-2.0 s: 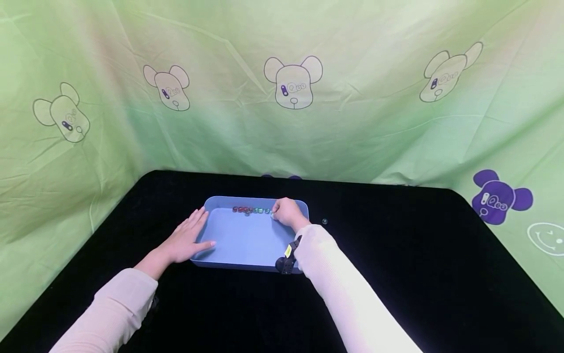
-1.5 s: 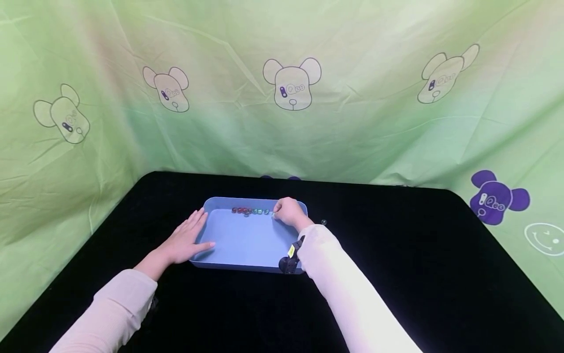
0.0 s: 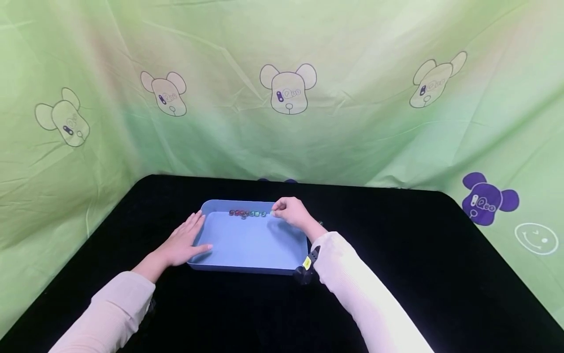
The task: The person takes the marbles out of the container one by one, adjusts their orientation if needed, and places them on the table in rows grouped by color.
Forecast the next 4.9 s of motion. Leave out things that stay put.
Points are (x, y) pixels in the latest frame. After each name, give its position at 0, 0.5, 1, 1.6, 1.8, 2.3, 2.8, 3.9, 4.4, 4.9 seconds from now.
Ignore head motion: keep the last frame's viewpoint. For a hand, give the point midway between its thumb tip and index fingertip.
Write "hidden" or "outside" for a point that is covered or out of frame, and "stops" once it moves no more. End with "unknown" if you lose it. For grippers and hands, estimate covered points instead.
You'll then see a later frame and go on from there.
light green marble: (272, 213) (276, 214) (281, 217) (293, 219) (300, 219) (316, 220) (329, 221) (339, 223) stops
right hand: (288, 212) (291, 214) (295, 216) (307, 219) (314, 219) (332, 220) (345, 221) (354, 222) stops

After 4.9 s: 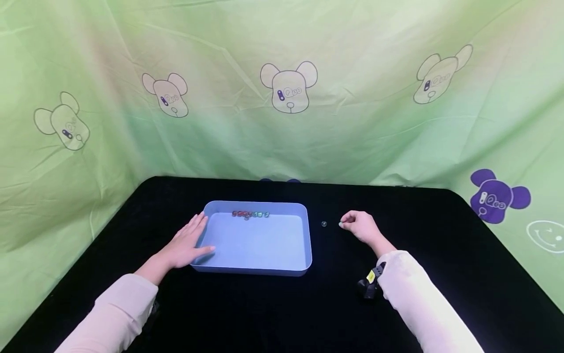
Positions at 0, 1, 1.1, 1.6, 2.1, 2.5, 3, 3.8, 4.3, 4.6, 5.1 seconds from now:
right hand: (356, 223) (363, 225) (362, 226) (355, 230) (343, 229) (334, 228) (319, 223) (304, 216) (297, 212) (296, 211) (292, 208)

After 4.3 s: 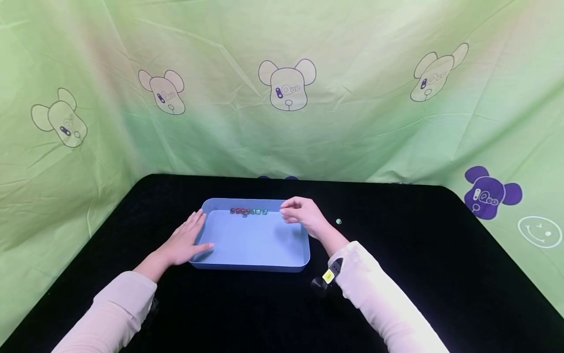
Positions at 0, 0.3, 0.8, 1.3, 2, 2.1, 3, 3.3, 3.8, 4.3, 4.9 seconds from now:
right hand: (295, 209) (294, 208) (290, 205) (288, 202) (286, 200) (285, 200) (283, 203) (282, 205) (281, 208) stops

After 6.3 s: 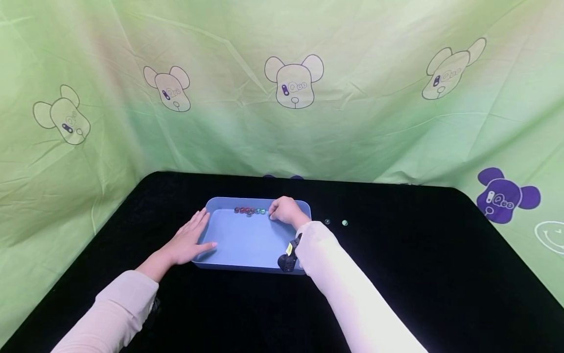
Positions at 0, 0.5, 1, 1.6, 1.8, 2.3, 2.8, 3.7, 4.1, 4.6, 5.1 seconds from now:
dark green glass marble: (271, 217) (274, 216) (273, 217) (275, 215) (276, 214) (277, 212) (276, 213) (280, 218) (283, 220) (291, 222) (302, 225)
right hand: (285, 217) (286, 215) (288, 216) (290, 214) (289, 213) (292, 212) (291, 213) (295, 218) (298, 219) (305, 221) (317, 225)

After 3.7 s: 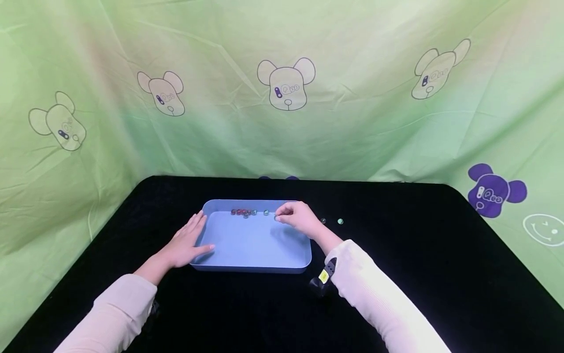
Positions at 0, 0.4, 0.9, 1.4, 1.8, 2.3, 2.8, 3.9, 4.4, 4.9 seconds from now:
dark green glass marble: (276, 218) (279, 219) (286, 221) (297, 224) (309, 228) (319, 229) (334, 234) (357, 228) (360, 225) (362, 223)
right hand: (290, 217) (293, 219) (300, 220) (312, 224) (323, 226) (335, 228) (350, 232) (371, 227) (375, 224) (378, 222)

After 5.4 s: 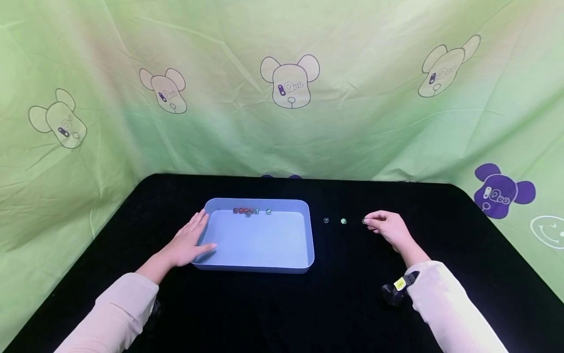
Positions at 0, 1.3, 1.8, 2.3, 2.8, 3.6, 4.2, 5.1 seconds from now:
right hand: (380, 219) (374, 219) (373, 220) (375, 220) (380, 224) (368, 233) (352, 237) (326, 232)

